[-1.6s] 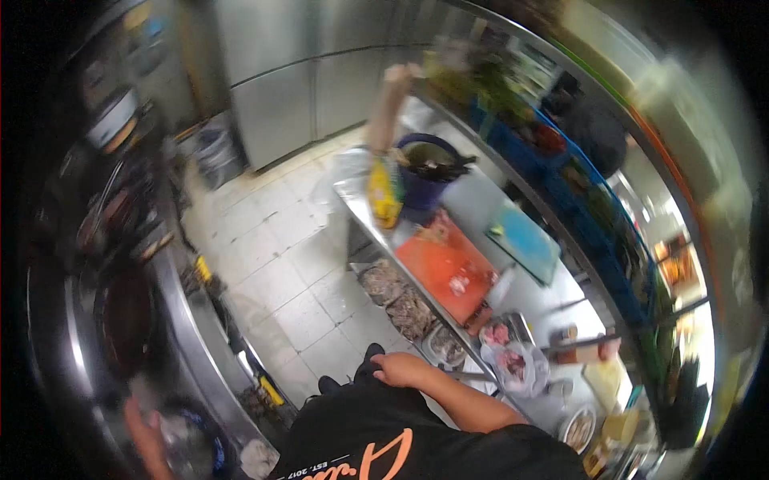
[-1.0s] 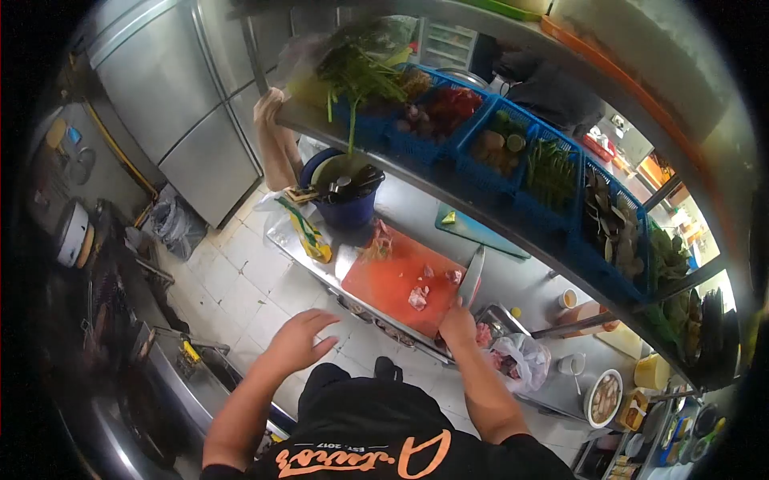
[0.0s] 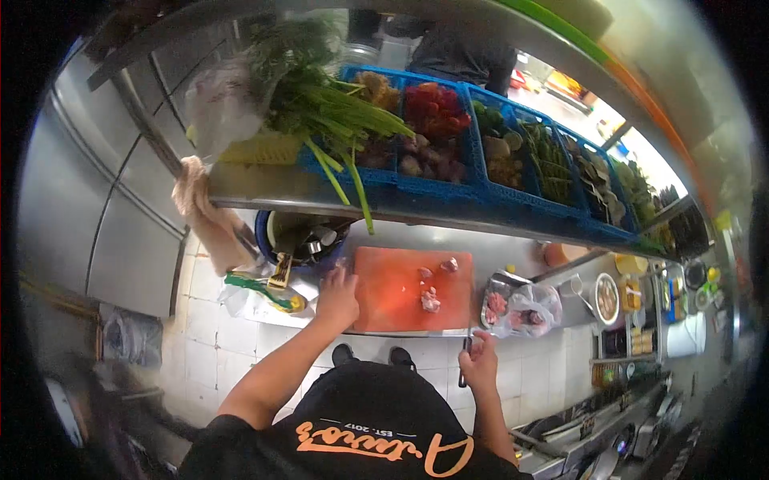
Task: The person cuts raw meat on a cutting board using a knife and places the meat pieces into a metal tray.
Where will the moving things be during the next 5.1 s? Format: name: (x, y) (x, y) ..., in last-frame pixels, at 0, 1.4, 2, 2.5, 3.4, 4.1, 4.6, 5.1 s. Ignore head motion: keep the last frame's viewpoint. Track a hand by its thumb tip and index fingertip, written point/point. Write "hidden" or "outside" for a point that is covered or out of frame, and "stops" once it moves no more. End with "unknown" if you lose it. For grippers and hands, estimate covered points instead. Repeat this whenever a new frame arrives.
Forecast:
large kitchen knife with dark handle: (469, 330) hidden (462, 292) stops
yellow and green packet: (272, 292) (249, 298) (232, 186) (256, 167) hidden hidden hidden hidden
left hand: (352, 297)/(352, 277) (167, 264)/(166, 259) (183, 165)/(186, 162) (237, 114)/(239, 111) (236, 110)/(240, 110) (246, 114)/(252, 106) (235, 114)/(248, 110) (226, 118)/(249, 117)
right hand: (464, 353)/(476, 336) (418, 304)/(434, 293) (401, 379)/(421, 373) (382, 399)/(402, 395) (356, 398)/(374, 396) (348, 383)/(364, 379) (342, 394)/(359, 391) (349, 396)/(363, 392)

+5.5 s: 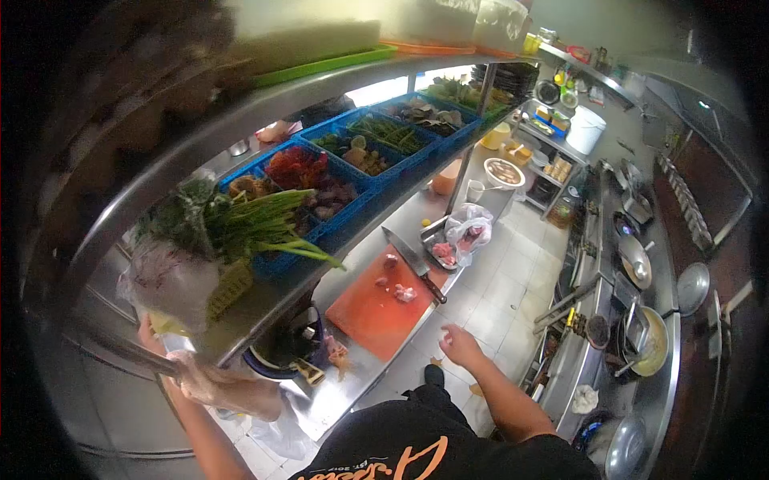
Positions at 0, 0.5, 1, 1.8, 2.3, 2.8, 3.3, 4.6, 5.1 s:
large kitchen knife with dark handle: (415, 264) (415, 264) (415, 264) (415, 264) (418, 270) (435, 270) (430, 293) (423, 289) (423, 288)
white plastic bag of meat: (469, 229) (467, 229) (463, 224) (405, 207) (401, 222) stops
left hand: (150, 330)/(144, 319) (206, 468)/(191, 465) (280, 419)/(270, 415) (419, 291)/(413, 285) (413, 303)/(409, 296) (414, 303)/(409, 295) (415, 306)/(410, 299) (416, 299)/(411, 294) (415, 300)/(409, 297)
right hand: (442, 342)/(444, 328) (459, 256)/(460, 245) (475, 221)/(475, 218) (417, 187)/(411, 182) (428, 284)/(421, 273) (461, 278)/(459, 277) (464, 288)/(459, 283) (453, 286)/(448, 285) (457, 283)/(447, 280)

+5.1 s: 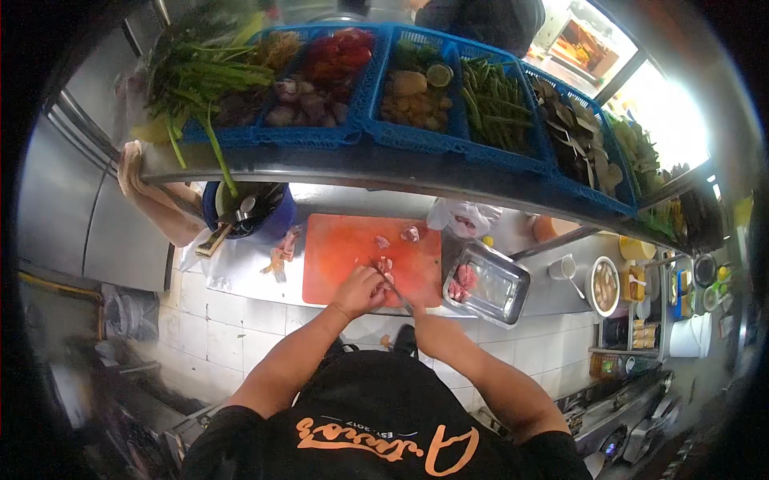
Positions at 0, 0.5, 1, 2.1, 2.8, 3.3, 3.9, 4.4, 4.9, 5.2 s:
large kitchen knife with dark handle: (398, 292) (390, 282) (387, 272) (394, 290) (377, 262) (391, 272) (372, 298) (364, 290) (397, 252) (389, 265)
larger piece of raw meat: (386, 275) (381, 270) (383, 273) (380, 271) (385, 270) (367, 285) (370, 276) (370, 275) (379, 263) (384, 263)
left hand: (382, 291)/(380, 283) (379, 285)/(379, 278) (381, 292)/(382, 284) (375, 282)/(374, 274) (380, 286)/(378, 276) (354, 299)/(357, 290) (356, 294)/(354, 288) (352, 289)/(350, 285) (364, 275)/(359, 252) (384, 261)/(373, 235)
right hand: (422, 327)/(421, 313) (407, 312)/(408, 305) (406, 309)/(406, 296) (418, 329)/(418, 318) (398, 301)/(399, 290) (412, 323)/(413, 311) (398, 323)/(397, 312) (387, 324)/(387, 312) (413, 290)/(414, 277) (407, 303)/(408, 294)

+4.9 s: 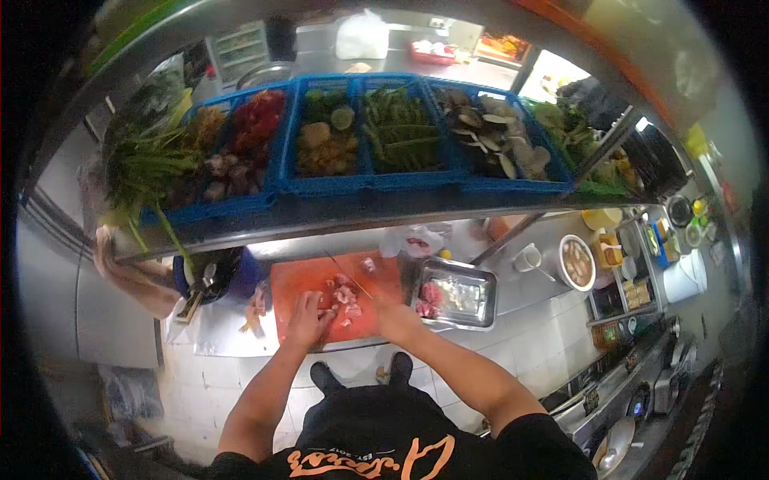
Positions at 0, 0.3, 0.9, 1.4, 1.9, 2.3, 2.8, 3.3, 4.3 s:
large kitchen knife with dark handle: (358, 286) (355, 300) (328, 316) (351, 275) (351, 275) (351, 275) (351, 275) (351, 275) (392, 331)
larger piece of raw meat: (341, 300) (345, 299) (304, 289) (311, 293) (355, 298) (434, 289) (427, 300) stops
left hand: (332, 314)/(321, 294) (348, 297)/(331, 275) (291, 279)/(299, 273) (299, 273)/(307, 294) (360, 290)/(351, 272) (404, 310)/(394, 295) (410, 317)/(404, 300) (317, 322)/(297, 294) (371, 277)/(371, 267)
right hand: (380, 318)/(378, 305) (379, 331)/(379, 323) (351, 345)/(351, 335) (350, 300)/(351, 287) (362, 280)/(349, 289) (438, 268)/(442, 270) (433, 270)/(432, 263) (414, 282)/(417, 270) (415, 362)/(416, 350)

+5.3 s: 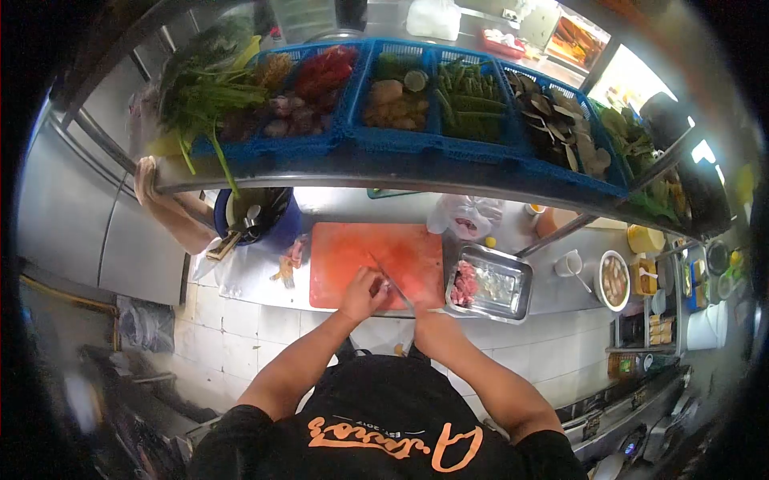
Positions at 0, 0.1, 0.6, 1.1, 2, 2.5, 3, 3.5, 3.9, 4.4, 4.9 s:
large kitchen knife with dark handle: (398, 288) (395, 286) (393, 290) (390, 282) (382, 274) (392, 291) (388, 289) (451, 298) (419, 298) (397, 278) (396, 280)
right hand: (421, 329)/(425, 316) (420, 334)/(424, 319) (410, 316)/(413, 311) (404, 320)/(407, 309) (397, 311)/(401, 301) (401, 317)/(402, 311) (401, 314)/(402, 307) (454, 328)/(460, 316) (433, 334)/(438, 320) (411, 297)/(410, 298) (407, 311)/(409, 303)

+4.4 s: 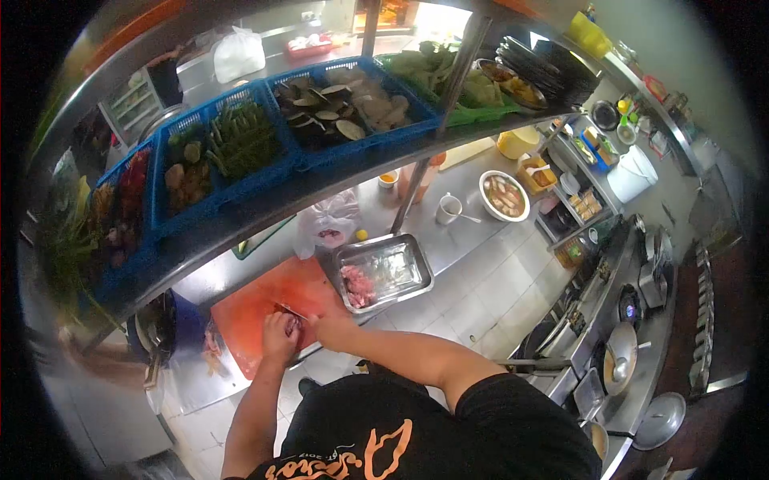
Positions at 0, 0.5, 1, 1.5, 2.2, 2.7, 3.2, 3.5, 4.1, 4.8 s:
large kitchen knife with dark handle: (298, 316) (299, 318) (296, 320) (309, 325) (275, 313) (280, 315) (283, 319) (288, 336) (280, 333) (273, 328)
left hand: (294, 325)/(290, 319) (294, 327)/(289, 321) (292, 327)/(287, 320) (290, 333)/(284, 326) (288, 337)/(282, 331) (289, 337)/(281, 333) (287, 339)/(281, 334) (282, 347)/(276, 341) stops
right hand: (316, 327)/(318, 327) (323, 339)/(320, 331) (326, 343)/(320, 328) (332, 339)/(327, 331) (310, 335)/(305, 320) (319, 339)/(312, 325) (320, 341)/(317, 330) (324, 352)/(316, 336) (315, 346)/(309, 336) (311, 353)/(308, 341)

